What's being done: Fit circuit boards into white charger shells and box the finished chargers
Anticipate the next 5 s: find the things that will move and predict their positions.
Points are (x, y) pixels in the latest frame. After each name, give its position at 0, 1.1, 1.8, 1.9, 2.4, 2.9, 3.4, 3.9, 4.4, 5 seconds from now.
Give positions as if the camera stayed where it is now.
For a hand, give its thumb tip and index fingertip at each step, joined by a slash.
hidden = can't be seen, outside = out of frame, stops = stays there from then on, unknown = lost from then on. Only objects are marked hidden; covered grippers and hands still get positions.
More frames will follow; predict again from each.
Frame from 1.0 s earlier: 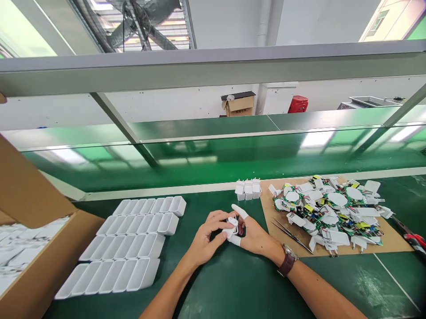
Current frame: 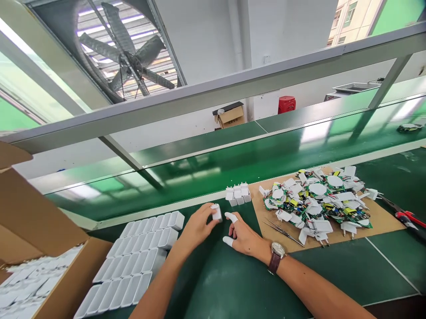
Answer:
white charger with plug cap: (216, 213) (225, 199) stops
white charger shell: (176, 220) (184, 219) (212, 227) (211, 225) (210, 227) (210, 230) (213, 232) stops
circuit board with white plug cap: hidden hidden hidden (259, 212) (230, 231) (230, 221) (221, 226) stops
left hand: (217, 220)/(218, 217) (188, 220)/(186, 224) (216, 232)/(208, 215) (215, 231)/(208, 214) (214, 233)/(207, 215) (217, 235)/(207, 213) (222, 239)/(215, 220) (219, 235)/(217, 220) stops
right hand: (227, 241)/(223, 215) (227, 242)/(222, 230) (280, 197)/(274, 188) (257, 210)/(255, 203) (235, 234)/(229, 220) (237, 227)/(228, 215) (230, 235)/(221, 216) (231, 238)/(217, 218) (233, 242)/(219, 220) (233, 241)/(220, 220)

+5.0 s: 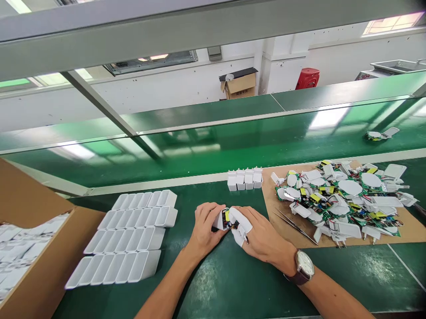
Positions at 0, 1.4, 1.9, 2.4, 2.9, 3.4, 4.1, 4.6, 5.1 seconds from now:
white charger shell: (219, 221) (228, 218) (227, 218) (228, 217) (227, 220) (228, 220) (230, 220) (230, 219) (223, 182)
left hand: (227, 221)/(226, 207) (223, 222)/(204, 195) (221, 221)/(220, 204) (221, 221)/(221, 205) (230, 228)/(216, 205) (231, 230)/(217, 206) (229, 228)/(232, 223) (228, 228)/(230, 222) (228, 187)/(227, 180)
right hand: (242, 232)/(229, 210) (236, 221)/(224, 219) (235, 223)/(224, 214) (235, 224)/(227, 212) (233, 214)/(226, 220) (232, 214)/(226, 219) (230, 233)/(231, 200) (230, 233)/(231, 200) (235, 230)/(232, 202)

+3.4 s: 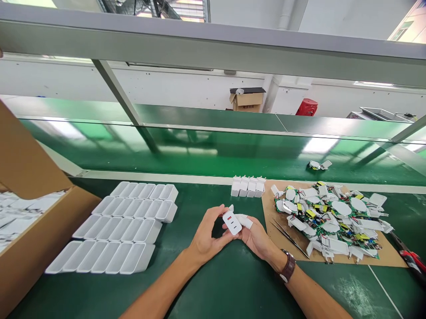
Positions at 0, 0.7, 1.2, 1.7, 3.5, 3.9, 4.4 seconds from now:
white charger shell: (232, 222) (232, 223) (231, 223) (228, 186) stops
white charger shell: (166, 211) (166, 211) (166, 211) (166, 211) (213, 215) (212, 214) (215, 216)
circuit board with white plug cap: (319, 166) (319, 166) (319, 166) (319, 166) (267, 149) (226, 228) (248, 235)
left hand: (233, 232)/(224, 207) (231, 231)/(236, 226) (228, 231)/(230, 225) (232, 192)/(231, 185) (217, 228)/(215, 197) (215, 222)/(217, 201) (207, 214)/(215, 219)
right hand: (237, 217)/(229, 222) (228, 237)/(233, 205) (228, 237)/(233, 205) (233, 235)/(234, 206) (272, 156)/(273, 152) (252, 209)/(240, 203) (247, 235)/(236, 215)

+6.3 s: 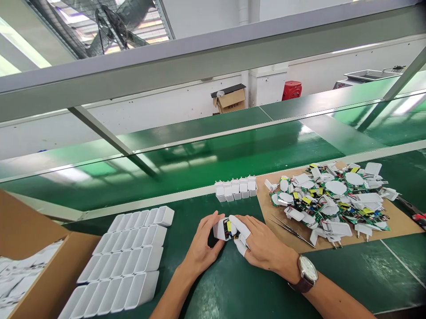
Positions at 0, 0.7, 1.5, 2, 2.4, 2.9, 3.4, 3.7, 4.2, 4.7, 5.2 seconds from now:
left hand: (220, 235)/(218, 213) (221, 236)/(218, 213) (229, 240)/(226, 217) (230, 240)/(227, 223) (219, 239)/(208, 201) (202, 223)/(205, 205) (215, 238)/(203, 208) (210, 225)/(207, 209) (210, 225)/(209, 210) (211, 227)/(211, 211) (226, 238)/(214, 216)
right hand: (246, 245)/(229, 227) (244, 244)/(229, 227) (238, 243)/(227, 223) (196, 237)/(192, 224) (206, 235)/(196, 221) (228, 232)/(215, 227) (233, 231)/(219, 227) (229, 233)/(219, 226) (229, 233)/(221, 229) (229, 233)/(218, 228) (228, 221)/(223, 225)

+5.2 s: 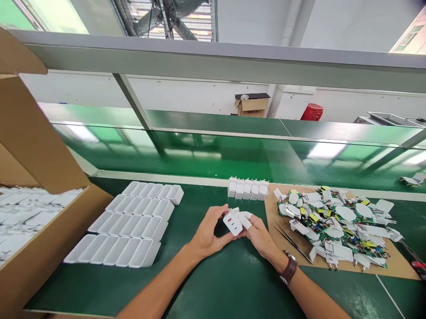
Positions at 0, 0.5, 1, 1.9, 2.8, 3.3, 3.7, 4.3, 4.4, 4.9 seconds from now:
white charger shell: (233, 222) (230, 221) (233, 225) (230, 225) (218, 190) (222, 186) stops
white charger shell: (176, 194) (176, 194) (176, 194) (176, 194) (176, 194) (176, 194) (176, 194) (177, 195) (189, 194) (224, 228)
left hand: (233, 231)/(228, 207) (235, 237)/(228, 208) (234, 234)/(230, 224) (231, 231)/(234, 225) (220, 196)/(219, 190) (228, 195)/(227, 173) (232, 189)/(226, 164) (184, 198)/(176, 202) (193, 200)/(187, 205) (221, 222)/(226, 226)
right hand: (239, 215)/(231, 219) (237, 218)/(235, 215) (230, 237)/(234, 205) (229, 241)/(236, 203) (233, 238)/(234, 207) (241, 226)/(244, 202) (262, 204)/(275, 187) (241, 237)/(238, 222) (244, 234)/(241, 219) (306, 207)/(295, 198)

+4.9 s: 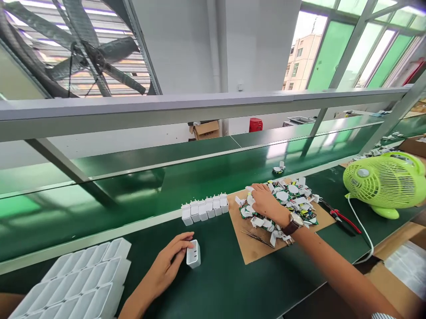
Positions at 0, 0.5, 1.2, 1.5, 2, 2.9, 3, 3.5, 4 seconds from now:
white charger shell: (193, 254) (195, 252) (195, 253) (196, 254) (195, 253) (193, 248) (193, 248) (192, 245) (190, 244)
circuit board with white plug cap: (251, 195) (251, 188) (219, 253) (219, 253) (219, 253) (215, 251) (213, 249) (212, 248) (204, 237)
circuit board with white plug cap: (279, 168) (279, 168) (279, 168) (269, 171) (256, 174) hidden hidden hidden hidden
left hand: (185, 249)/(193, 250) (196, 264)/(198, 251) (195, 264)/(197, 249) (195, 263)/(199, 249) (194, 262)/(197, 247) (193, 259)/(192, 239) (193, 259)/(191, 239) (193, 256)/(189, 231) (191, 251)/(187, 229)
right hand: (257, 201)/(249, 198) (257, 193)/(252, 192) (240, 207)/(237, 199) unknown

